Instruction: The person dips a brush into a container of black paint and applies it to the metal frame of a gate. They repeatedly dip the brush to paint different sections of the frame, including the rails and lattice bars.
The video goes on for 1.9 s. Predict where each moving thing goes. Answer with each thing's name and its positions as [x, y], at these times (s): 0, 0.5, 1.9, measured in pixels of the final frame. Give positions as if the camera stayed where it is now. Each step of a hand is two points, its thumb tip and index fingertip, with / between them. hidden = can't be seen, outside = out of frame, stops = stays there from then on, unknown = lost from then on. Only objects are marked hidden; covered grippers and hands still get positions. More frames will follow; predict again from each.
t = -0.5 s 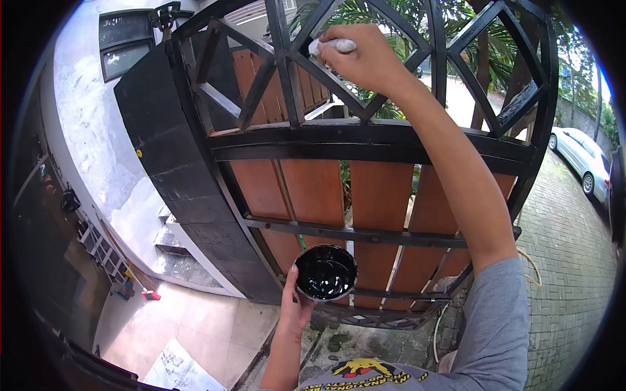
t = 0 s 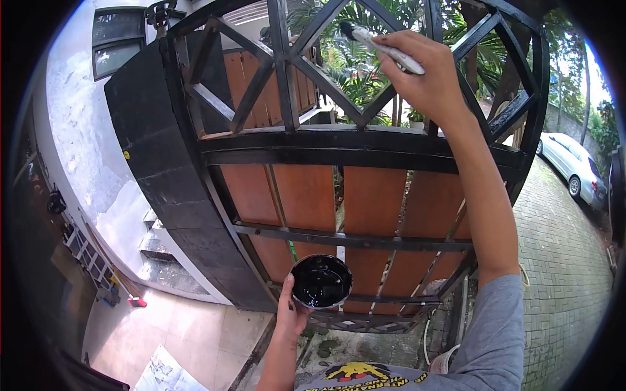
white-handled paintbrush: [381, 47] [377, 34] [381, 26]
round container of black paint: [321, 282] [330, 284] [317, 295]
left hand: [289, 277]/[305, 270] [300, 278]/[313, 273] [290, 288]/[300, 282]
right hand: [381, 55]/[377, 41] [376, 46]/[384, 37] [372, 30]/[383, 28]

